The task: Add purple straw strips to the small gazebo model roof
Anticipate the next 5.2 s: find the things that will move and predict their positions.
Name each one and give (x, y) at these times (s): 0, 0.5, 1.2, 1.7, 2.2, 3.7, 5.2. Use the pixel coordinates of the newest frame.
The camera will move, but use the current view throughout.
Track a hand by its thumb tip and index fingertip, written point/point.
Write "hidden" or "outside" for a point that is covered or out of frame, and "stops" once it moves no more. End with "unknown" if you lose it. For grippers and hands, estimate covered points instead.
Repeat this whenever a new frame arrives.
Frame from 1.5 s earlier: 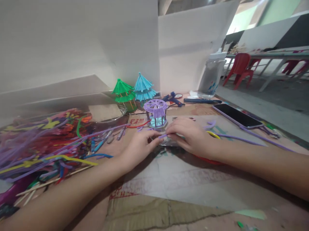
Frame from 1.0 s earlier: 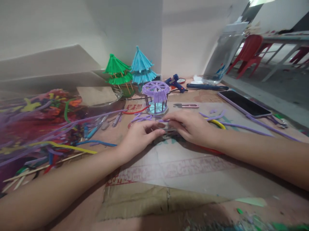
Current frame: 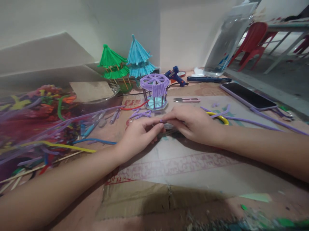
long purple pipe cleaner: (163, 121) (163, 121) (164, 121) (163, 121) (162, 122) (170, 118) (168, 119)
left hand: (164, 126)/(167, 130) (164, 125)/(166, 131) (164, 125)/(166, 130) (164, 125)/(165, 131) (164, 125)/(165, 131) (161, 118)/(158, 123) (161, 120)/(159, 120)
right hand: (170, 121)/(164, 122) (172, 119)/(163, 121) (171, 120)/(163, 122) (170, 120)/(163, 122) (170, 121)/(162, 122) (176, 119)/(173, 120) (173, 119)/(173, 122)

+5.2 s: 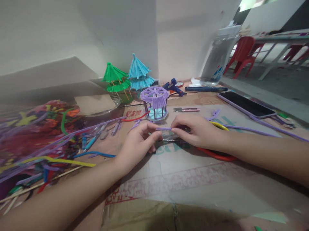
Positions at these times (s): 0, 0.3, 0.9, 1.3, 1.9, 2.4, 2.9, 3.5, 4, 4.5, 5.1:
left hand: (161, 132)/(159, 131) (161, 129)/(160, 137) (164, 135)/(167, 133) (164, 135)/(168, 133) (163, 135)/(168, 131) (164, 135)/(169, 134) (164, 135)/(168, 133) (161, 129)/(160, 138) stops
right hand: (174, 130)/(173, 132) (174, 133)/(172, 135) (171, 134)/(160, 130) (172, 130)/(163, 130) (172, 132)/(163, 131) (172, 132)/(162, 132) (172, 131)/(163, 132) (172, 131)/(169, 133) (173, 132)/(175, 133) (175, 131)/(170, 131) (171, 129)/(170, 129)

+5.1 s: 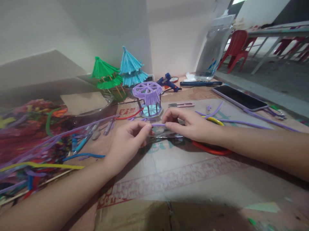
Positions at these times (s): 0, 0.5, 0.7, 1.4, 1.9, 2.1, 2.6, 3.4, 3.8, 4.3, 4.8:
right hand: (166, 125)/(164, 126) (171, 123)/(166, 125) (170, 124)/(167, 125) (168, 127)/(166, 128) (169, 129)/(167, 129) stops

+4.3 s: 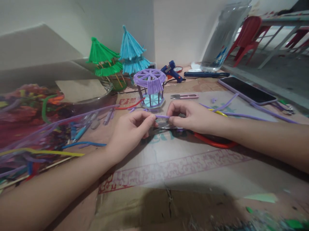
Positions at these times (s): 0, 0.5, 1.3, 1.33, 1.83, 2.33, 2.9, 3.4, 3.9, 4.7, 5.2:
long purple pipe cleaner: (167, 117) (167, 118) (169, 111) (169, 111) (227, 88) (172, 102) (237, 86) (189, 48) (189, 20) (181, 82) (182, 84)
red and yellow scissors: (195, 135) (195, 135) (195, 135) (195, 135) (195, 135) (195, 135) (195, 135) (195, 121) (195, 109) (196, 107) (197, 106)
left hand: (156, 117)/(156, 126) (156, 117)/(156, 126) (154, 121)/(153, 106) (155, 120)/(154, 105) (173, 101)/(179, 96) (171, 106)/(176, 102) (176, 102)/(172, 110) (144, 62)/(142, 70) (113, 19)/(116, 41) (156, 91)/(157, 96) (158, 89)/(157, 96)
right hand: (169, 122)/(169, 120) (169, 122)/(169, 120) (178, 110)/(175, 112) (178, 110)/(176, 112) (185, 96)/(182, 98) (180, 100)/(182, 102) (182, 98)/(177, 102) unknown

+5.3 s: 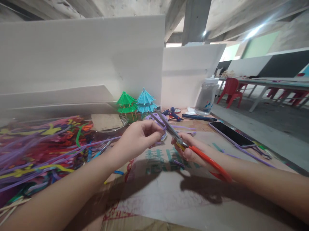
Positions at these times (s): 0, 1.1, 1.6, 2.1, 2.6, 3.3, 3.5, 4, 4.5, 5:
long purple pipe cleaner: (179, 127) (175, 135) (178, 135) (179, 118) (186, 113) (185, 116) (185, 116) (181, 114) (164, 112) (166, 113)
red and yellow scissors: (186, 146) (176, 162) stops
left hand: (163, 133)/(162, 137) (155, 124)/(152, 127) (155, 124)/(150, 126) (170, 142)/(167, 145) (173, 149)/(170, 148) (172, 146)/(167, 147) (172, 147)/(168, 147) (172, 149)/(170, 150) (170, 144)/(167, 146) (171, 144)/(167, 146)
right hand: (184, 150)/(172, 146) (177, 149)/(170, 146) (175, 142)/(174, 143) (175, 141)/(171, 139) (174, 139)/(172, 137) (174, 141)/(172, 140) (174, 141)/(171, 140) (173, 142)/(171, 140) (168, 147)/(168, 152) (168, 148)/(167, 154)

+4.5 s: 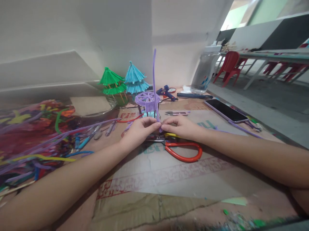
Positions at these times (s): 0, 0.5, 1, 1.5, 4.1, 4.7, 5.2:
long purple pipe cleaner: (154, 89) (158, 89) (159, 79) (158, 96) (149, 31) (153, 42) (160, 65)
red and yellow scissors: (169, 142) (169, 142) (169, 142) (169, 142) hidden hidden (187, 117)
left hand: (163, 124)/(159, 126) (163, 124)/(160, 126) (163, 125)/(160, 127) (163, 124)/(161, 128) (144, 100)/(139, 108) (149, 102)/(143, 110) (154, 112)/(151, 116)

